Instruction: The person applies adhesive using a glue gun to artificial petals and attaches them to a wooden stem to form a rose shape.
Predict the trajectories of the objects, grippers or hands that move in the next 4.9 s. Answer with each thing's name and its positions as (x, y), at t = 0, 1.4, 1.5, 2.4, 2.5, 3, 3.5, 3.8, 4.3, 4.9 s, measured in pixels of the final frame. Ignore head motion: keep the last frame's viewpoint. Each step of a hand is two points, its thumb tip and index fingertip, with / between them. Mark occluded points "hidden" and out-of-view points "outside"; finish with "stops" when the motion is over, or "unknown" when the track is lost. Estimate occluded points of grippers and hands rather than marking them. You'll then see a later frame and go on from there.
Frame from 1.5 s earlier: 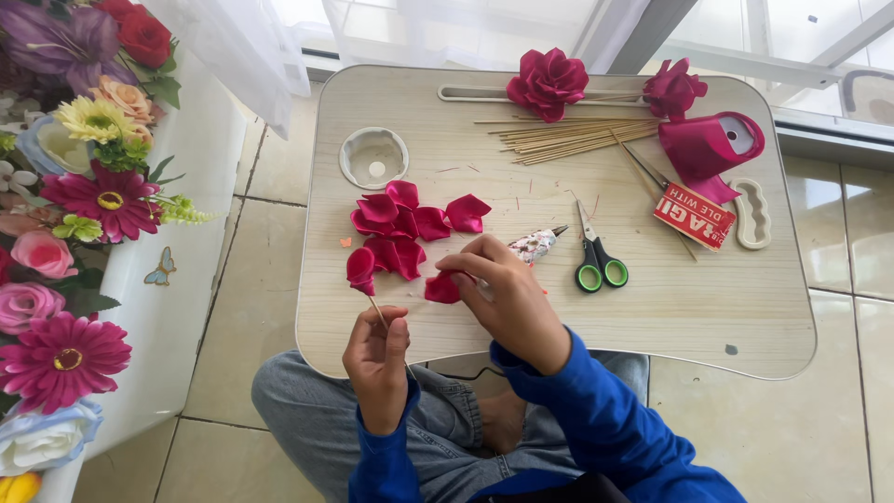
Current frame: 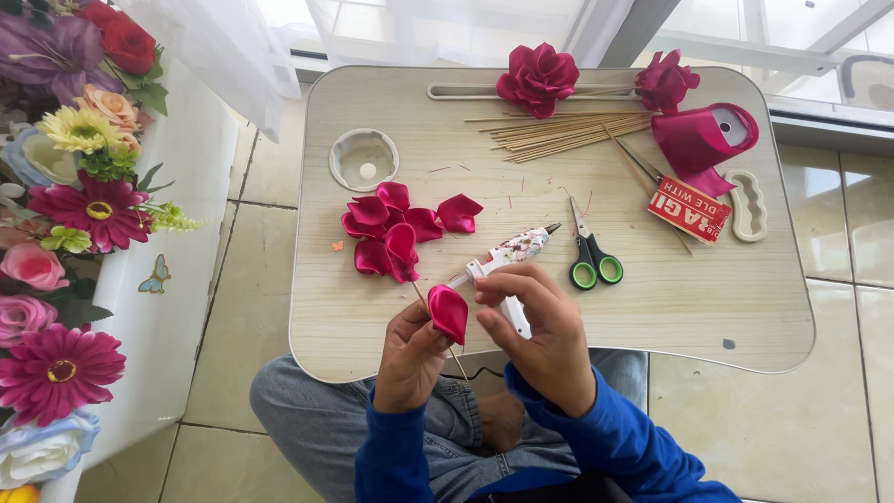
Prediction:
pink satin rosebud on wooden stem: (402, 251) (333, 229) (337, 227) (361, 218) (361, 219) (365, 217) (368, 217) (362, 218) stops
white hot glue gun: (508, 261) (507, 265) (510, 268) (500, 320) (498, 319) (495, 319) (497, 318) (497, 317) (500, 317) (515, 325)
pink satin petal: (447, 312) (410, 277) (412, 275) (426, 276) stops
left hand: (439, 323)/(442, 317) (389, 278)/(391, 281) (390, 275)/(392, 277) (414, 272)/(406, 273) (415, 273)/(408, 274) (420, 276)/(412, 275) (422, 276)/(414, 277) (419, 275)/(411, 276) stops
right hand: (481, 311)/(478, 284) (502, 311)/(529, 276) (511, 309)/(534, 275) (512, 349)/(494, 318) (507, 344)/(491, 333) (501, 340)/(494, 341) (502, 339)/(499, 339) (506, 341)/(501, 340) (507, 340)/(503, 341) (530, 353)/(516, 328)

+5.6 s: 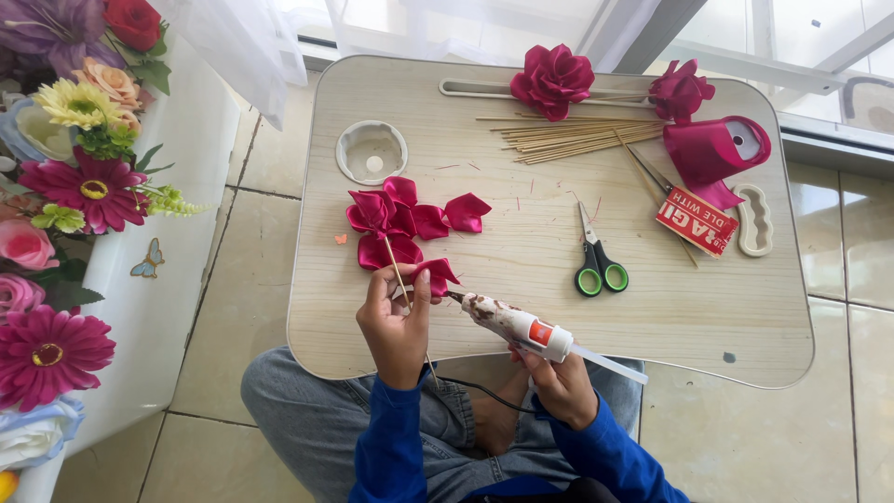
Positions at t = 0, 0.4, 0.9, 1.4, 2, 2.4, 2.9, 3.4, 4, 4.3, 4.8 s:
pink satin rosebud on wooden stem: (373, 212) (374, 212) (376, 211) (375, 211) (374, 211) (366, 211) (398, 214) (427, 225) (436, 225) (447, 233) (468, 246)
white hot glue gun: (517, 327) (516, 324) (516, 323) (518, 324) (524, 320) (542, 272) (515, 262) stops
pink satin petal: (437, 277) (439, 277) (440, 278) (439, 277) (440, 278) (435, 281) (467, 302) (486, 316) (488, 321) (502, 320) (515, 334)
left hand: (423, 272)/(417, 273) (424, 273)/(418, 272) (428, 274)/(420, 273) (425, 273)/(419, 272) (426, 275)/(420, 275) (422, 276)/(413, 270) (455, 293)/(443, 292) (477, 305)/(467, 304) (455, 301)/(470, 308) (471, 306)/(481, 310) (472, 312)/(488, 305)
right hand: (528, 348)/(513, 347) (526, 348)/(512, 343) (524, 344)/(512, 345) (526, 348)/(513, 342) (531, 344)/(518, 336) (535, 303)/(555, 282) (488, 324)/(496, 302) (488, 312)/(502, 312) (495, 331)/(493, 319) (517, 330)/(503, 327) (532, 336)/(512, 324)

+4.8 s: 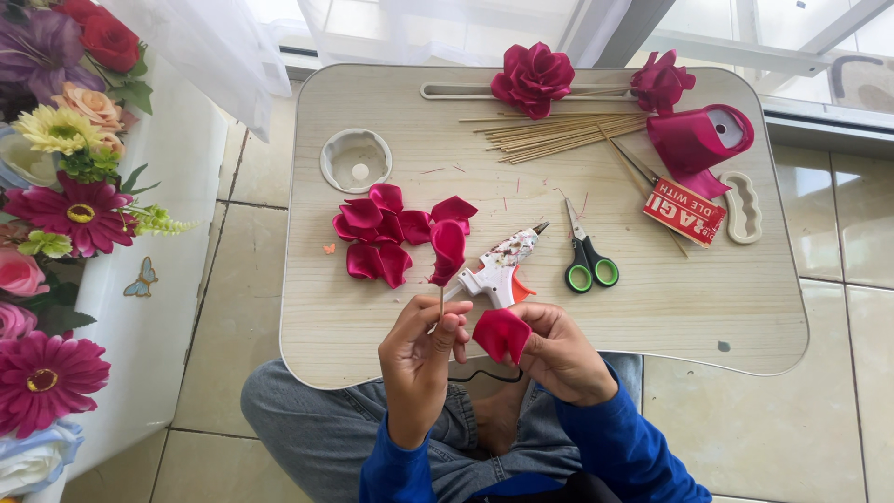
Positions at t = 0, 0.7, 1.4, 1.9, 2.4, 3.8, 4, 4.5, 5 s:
pink satin rosebud on wooden stem: (447, 251) (472, 291) (486, 300) (485, 307) (486, 311) (497, 316) stops
pink satin petal: (501, 335) (511, 292) (516, 301) (508, 314) (512, 311) (521, 314) (518, 312) (511, 309) hidden
left hand: (453, 317)/(470, 309) (476, 325)/(479, 333) (485, 334)/(487, 330) (481, 335)/(481, 349) (483, 338)/(483, 342) (492, 343)/(496, 346) (491, 342)/(495, 345) (487, 334)/(492, 344) (489, 334)/(497, 338)
right hand: (518, 337)/(499, 326) (507, 301)/(499, 276) (503, 309)/(488, 294) (512, 330)/(479, 307) (487, 326)/(459, 321) (491, 338)/(488, 337) (488, 322)/(482, 336) (494, 315)/(487, 329) (509, 341)/(470, 325)

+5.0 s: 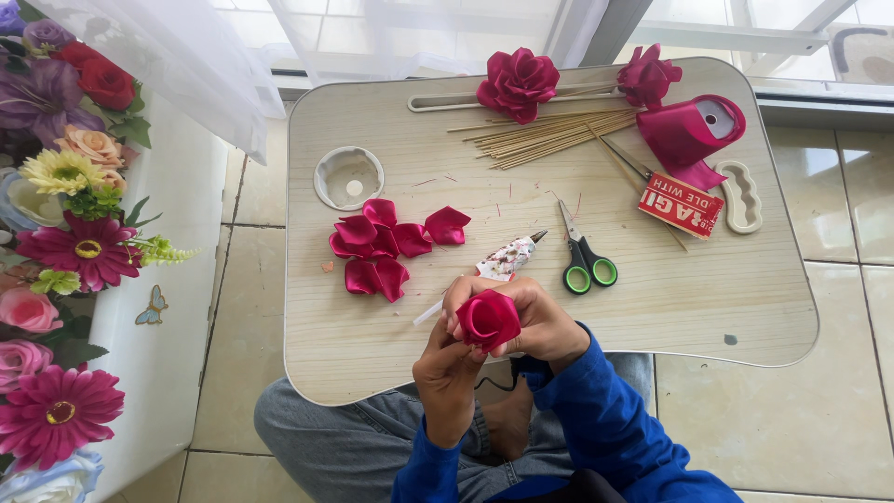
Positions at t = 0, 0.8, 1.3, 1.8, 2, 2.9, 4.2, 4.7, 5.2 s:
pink satin rosebud on wooden stem: (486, 320) (494, 328) (500, 329) (486, 324) (490, 320) (493, 327) (484, 315) (457, 304) (477, 318)
left hand: (484, 344)/(492, 347) (487, 347)/(492, 342) (489, 349)/(490, 345) (486, 346)/(487, 339) (487, 347)/(489, 345) (486, 349)/(491, 349) (485, 348)/(491, 354) (469, 354)/(494, 365) (472, 349)/(487, 345)
right hand: (495, 353)/(458, 338) (493, 370)/(467, 356) (485, 368)/(472, 359) (500, 363)/(457, 348) (479, 357)/(469, 353) (474, 360)/(477, 363) (473, 353)/(466, 345) (467, 329)/(444, 313) (494, 336)/(473, 284)

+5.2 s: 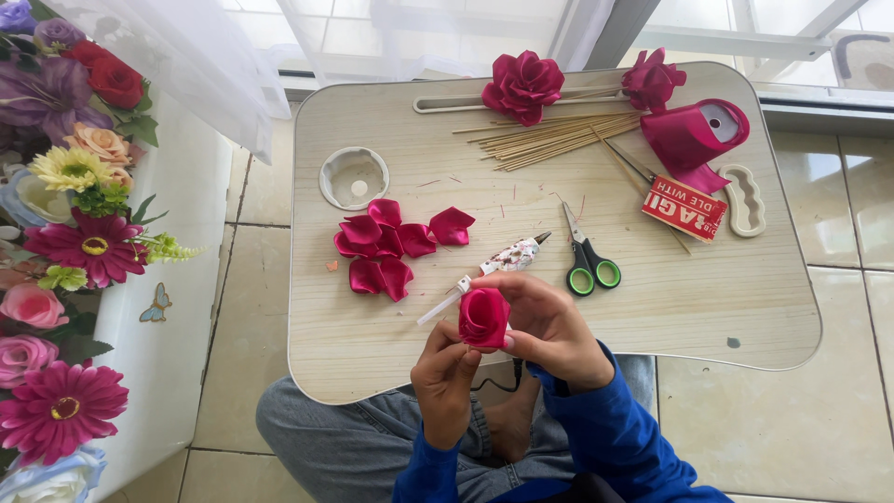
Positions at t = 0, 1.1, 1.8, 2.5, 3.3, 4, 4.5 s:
pink satin rosebud on wooden stem: (482, 317) (497, 309) (493, 301) (488, 293) (479, 286) (468, 300) (464, 296)
left hand: (477, 348)/(491, 345) (484, 343)/(488, 341) (480, 339)/(484, 331) (477, 335)/(477, 322) (466, 323)/(463, 310) (460, 322)/(460, 320) (458, 318)/(456, 321)
right hand: (499, 335)/(477, 283) (475, 340)/(475, 284) (475, 325)/(475, 298) (478, 316)/(478, 285) (472, 310)/(470, 301) (469, 321)/(482, 294) (464, 320)/(477, 291)

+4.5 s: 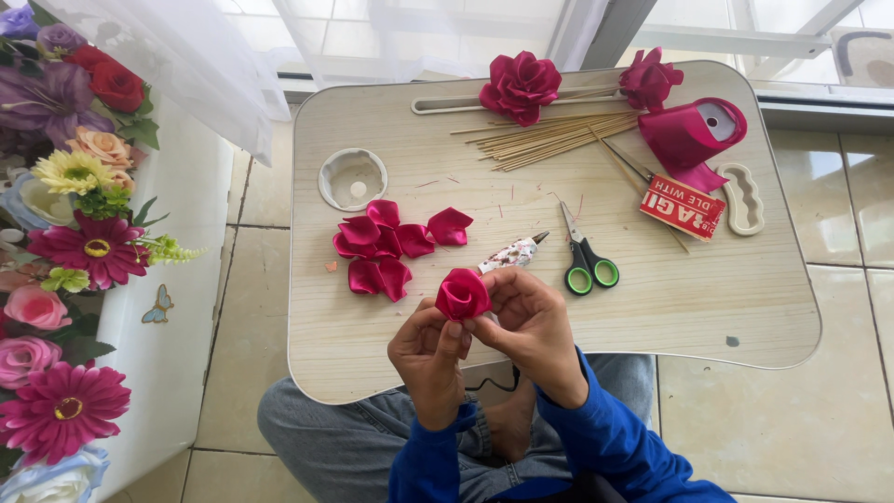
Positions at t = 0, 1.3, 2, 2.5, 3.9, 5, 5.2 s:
pink satin rosebud on wooden stem: (462, 296) (374, 277) (416, 308) (424, 323) (443, 344) (409, 323) (398, 302)
pink satin petal: (448, 226) (449, 229) (454, 289) (459, 305) (466, 319) (482, 295) (472, 304)
left hand: (457, 318)/(454, 321) (389, 315)/(378, 291) (432, 341)/(413, 323) (443, 348)/(419, 331) (452, 354)/(454, 356) (429, 345)/(430, 331) (440, 332)/(437, 295)
right hand: (462, 320)/(475, 291) (460, 227)/(453, 210) (461, 308)/(482, 288) (459, 336)/(457, 312) (459, 358)/(439, 325) (489, 314)/(477, 305) (491, 311)/(463, 296)

